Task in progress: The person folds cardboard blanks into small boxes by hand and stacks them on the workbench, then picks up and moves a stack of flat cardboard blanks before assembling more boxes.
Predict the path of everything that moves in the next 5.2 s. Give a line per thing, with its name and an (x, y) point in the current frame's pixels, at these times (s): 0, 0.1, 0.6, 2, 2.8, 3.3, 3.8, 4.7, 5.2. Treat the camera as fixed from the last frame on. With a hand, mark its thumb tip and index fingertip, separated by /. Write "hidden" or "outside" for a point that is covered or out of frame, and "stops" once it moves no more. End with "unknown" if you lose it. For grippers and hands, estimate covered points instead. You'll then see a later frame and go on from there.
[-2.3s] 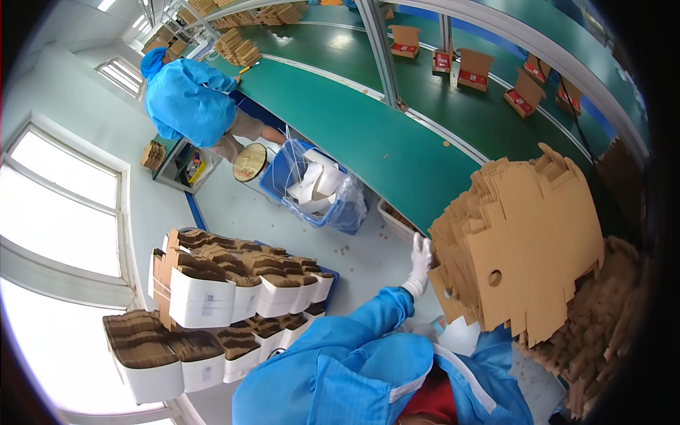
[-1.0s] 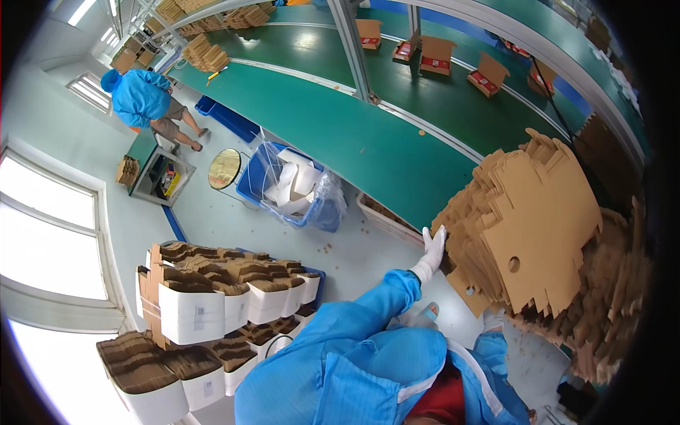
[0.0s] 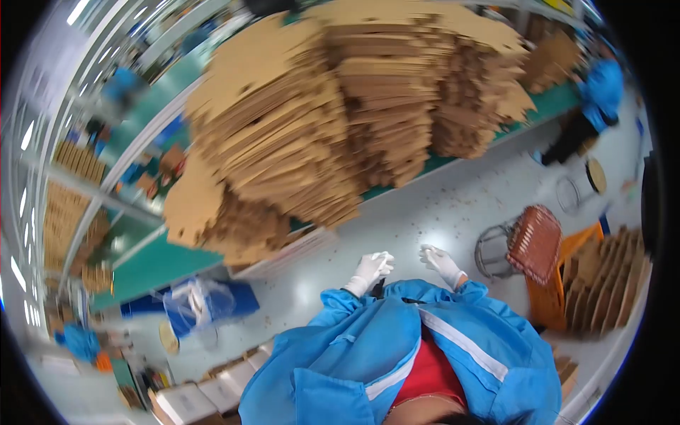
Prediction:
brown cardboard box blank: (516, 103) (516, 103) (516, 103) (512, 90) (537, 84) (535, 79) (533, 90) (524, 76) (527, 101)
left hand: (385, 256)/(390, 259) (397, 252)/(402, 247) (501, 176)/(500, 169) (527, 110)/(522, 97) (540, 62)/(534, 61) (529, 56)/(530, 60) (533, 86)/(528, 82) (527, 75)/(519, 71) (532, 82)/(525, 71)
right hand: (424, 251)/(418, 248) (426, 254)/(421, 252) (477, 211)/(475, 207) (539, 93)/(533, 74) (544, 66)/(534, 63) (549, 76)/(540, 65) (549, 83)/(543, 70) (546, 68)/(539, 60) (535, 97)/(534, 101)

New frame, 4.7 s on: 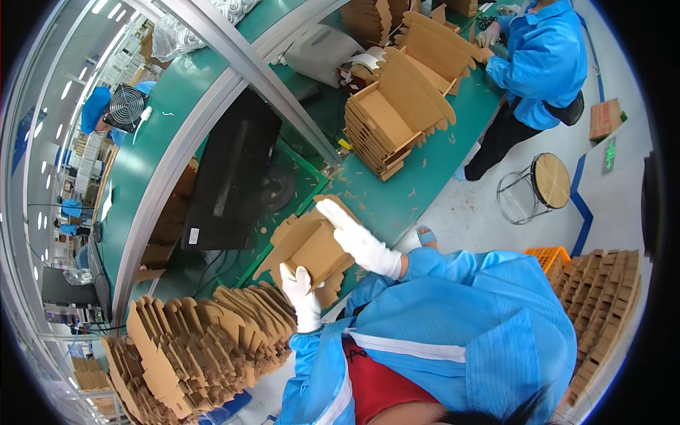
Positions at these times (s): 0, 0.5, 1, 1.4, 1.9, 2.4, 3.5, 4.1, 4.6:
brown cardboard box blank: (310, 246) (340, 265) (335, 221) (398, 99) (402, 104) stops
brown cardboard box blank: (326, 225) (326, 225) (326, 225) (326, 225) (302, 250) (304, 236) (320, 266) (325, 266) (312, 239)
left hand: (300, 268)/(293, 255) (315, 275)/(300, 251) (299, 253)/(303, 235) (286, 275)/(282, 267) (279, 288)/(262, 282) (295, 285)/(286, 271) (281, 253)/(271, 229) (323, 261)/(322, 252) (296, 262)/(290, 244)
right hand: (335, 240)/(324, 210) (353, 256)/(359, 250) (368, 257)/(351, 246) (392, 154)/(387, 130) (351, 243)/(357, 212) (323, 259)/(307, 239) (341, 274)/(325, 229) (361, 268)/(326, 268) (354, 254)/(346, 228)

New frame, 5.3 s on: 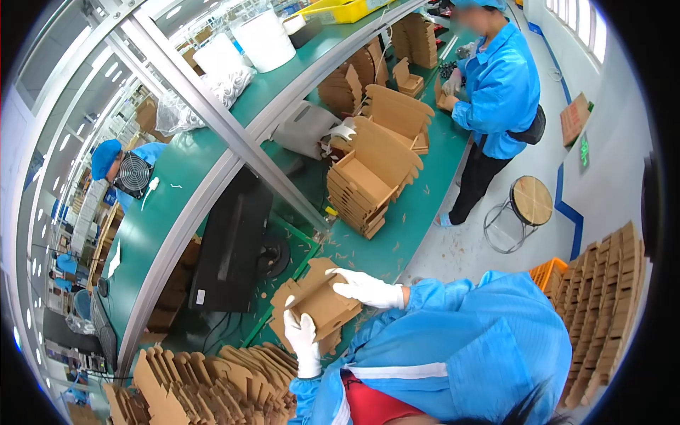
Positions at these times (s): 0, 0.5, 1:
brown cardboard box blank: (319, 303) (309, 288) (378, 140)
left hand: (302, 314)/(291, 300) (299, 303)/(292, 288) (319, 269)/(323, 257)
right hand: (337, 287)/(331, 273) (349, 299)/(342, 259) (370, 203)/(362, 183)

